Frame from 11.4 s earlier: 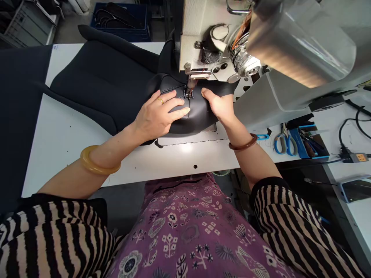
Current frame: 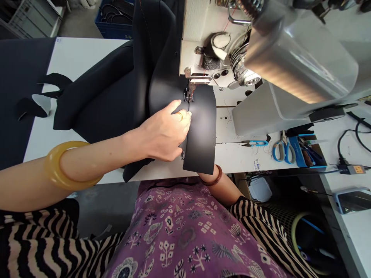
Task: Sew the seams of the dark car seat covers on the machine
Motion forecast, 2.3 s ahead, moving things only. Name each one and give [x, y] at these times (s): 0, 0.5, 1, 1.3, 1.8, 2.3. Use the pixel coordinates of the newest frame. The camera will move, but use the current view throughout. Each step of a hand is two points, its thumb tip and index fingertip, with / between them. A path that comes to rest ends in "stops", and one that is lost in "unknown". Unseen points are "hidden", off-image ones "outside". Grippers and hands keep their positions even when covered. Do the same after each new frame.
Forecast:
dark car seat cover: [136, 93] [134, 89] [131, 86] [130, 82] [130, 77] [120, 68]

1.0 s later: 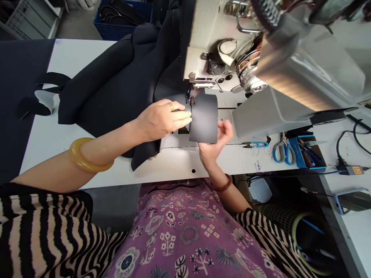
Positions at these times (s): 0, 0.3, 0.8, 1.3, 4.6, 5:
dark car seat cover: [133, 89] [131, 84] [132, 78] [119, 67] hidden hidden
left hand: [182, 118]/[188, 122] [178, 110]/[187, 118] [180, 99]/[184, 105] [180, 95]/[181, 102] outside outside
right hand: [201, 133]/[210, 120] [198, 132]/[192, 129] [201, 119]/[193, 117] [205, 111]/[197, 110] [178, 193]/[174, 185] [166, 189]/[163, 164]

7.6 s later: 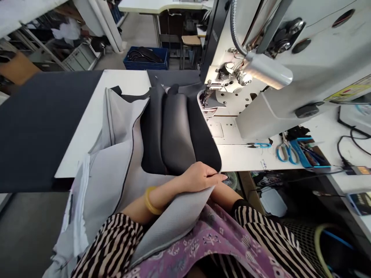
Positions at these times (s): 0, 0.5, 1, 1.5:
black seat cover with grey lining: [148, 154] [147, 149] [159, 141] [161, 137]
left hand: [229, 173]/[203, 176] [219, 188]/[207, 191] [193, 125]/[186, 128] [196, 115]/[203, 111]

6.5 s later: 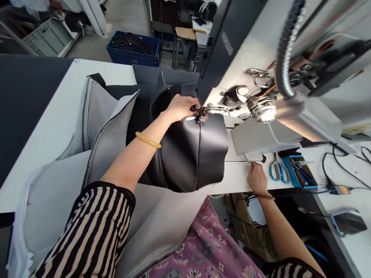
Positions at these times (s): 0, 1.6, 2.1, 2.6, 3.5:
black seat cover with grey lining: [142, 154] [150, 157] [152, 163] [166, 178] [177, 168]
small blue thread snips: [249, 161] hidden [226, 150] [239, 155] [239, 155]
rounded metal bobbin cover plate: hidden hidden hidden [216, 129] [220, 121]
left hand: [195, 111]/[196, 110] [184, 105]/[192, 101] [188, 140]/[197, 132] [210, 151]/[198, 135] [196, 141]/[189, 151]
right hand: [250, 167]/[248, 165] [219, 112]/[218, 112] [220, 148]/[217, 145] unknown

